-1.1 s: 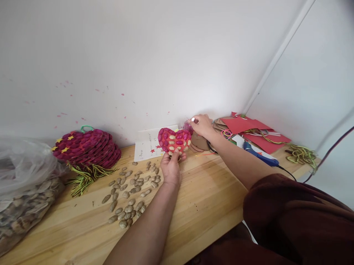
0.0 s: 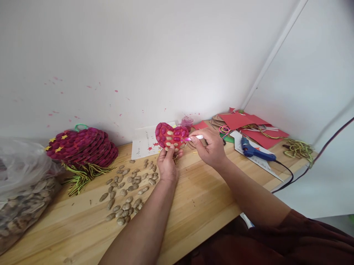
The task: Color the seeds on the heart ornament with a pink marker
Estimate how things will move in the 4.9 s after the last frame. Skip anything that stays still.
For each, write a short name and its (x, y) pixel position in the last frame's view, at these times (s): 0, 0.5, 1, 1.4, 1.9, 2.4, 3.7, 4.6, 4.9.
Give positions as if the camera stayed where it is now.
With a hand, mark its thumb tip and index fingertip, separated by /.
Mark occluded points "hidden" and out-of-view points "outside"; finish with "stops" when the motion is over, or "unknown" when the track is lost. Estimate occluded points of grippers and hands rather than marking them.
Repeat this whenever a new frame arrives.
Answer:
pink marker with white barrel: (191, 138) (192, 140) (193, 139) (193, 139) (194, 138) (194, 137) (195, 138) (198, 135) (198, 136)
right hand: (191, 136)/(190, 138) (192, 138)/(190, 140) (192, 138)/(191, 140) (193, 138)/(191, 140) (194, 137)/(192, 139) (194, 137)/(192, 139) (195, 137)/(194, 139) (200, 132)/(198, 135) (199, 133)/(197, 136)

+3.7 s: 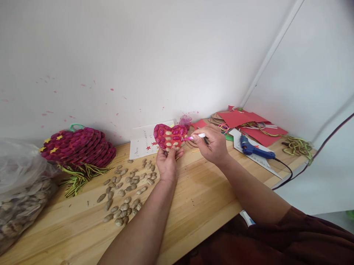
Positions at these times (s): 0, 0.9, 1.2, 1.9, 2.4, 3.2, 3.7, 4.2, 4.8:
right hand: (193, 135)/(192, 138) (198, 131)/(196, 134) (197, 132)/(195, 135) (196, 133)/(193, 136) (199, 130)/(197, 133) (201, 128)/(198, 132) (198, 132)/(195, 135) stops

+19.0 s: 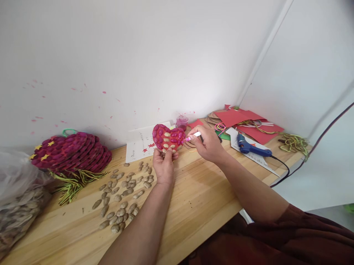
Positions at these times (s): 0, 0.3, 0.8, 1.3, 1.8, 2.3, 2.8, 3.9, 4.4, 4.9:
pink marker with white barrel: (192, 136) (193, 135) (192, 136) (194, 134) (193, 135) (194, 135) (194, 135) (194, 135) (193, 136) (198, 124)
right hand: (191, 135)/(190, 137) (192, 133)/(191, 136) (191, 134)/(191, 136) (193, 132)/(192, 135) (192, 132)/(192, 136) (192, 132)/(192, 136) (192, 133)/(192, 135) (193, 132)/(193, 135) (191, 134)/(190, 136) (198, 119)/(198, 122)

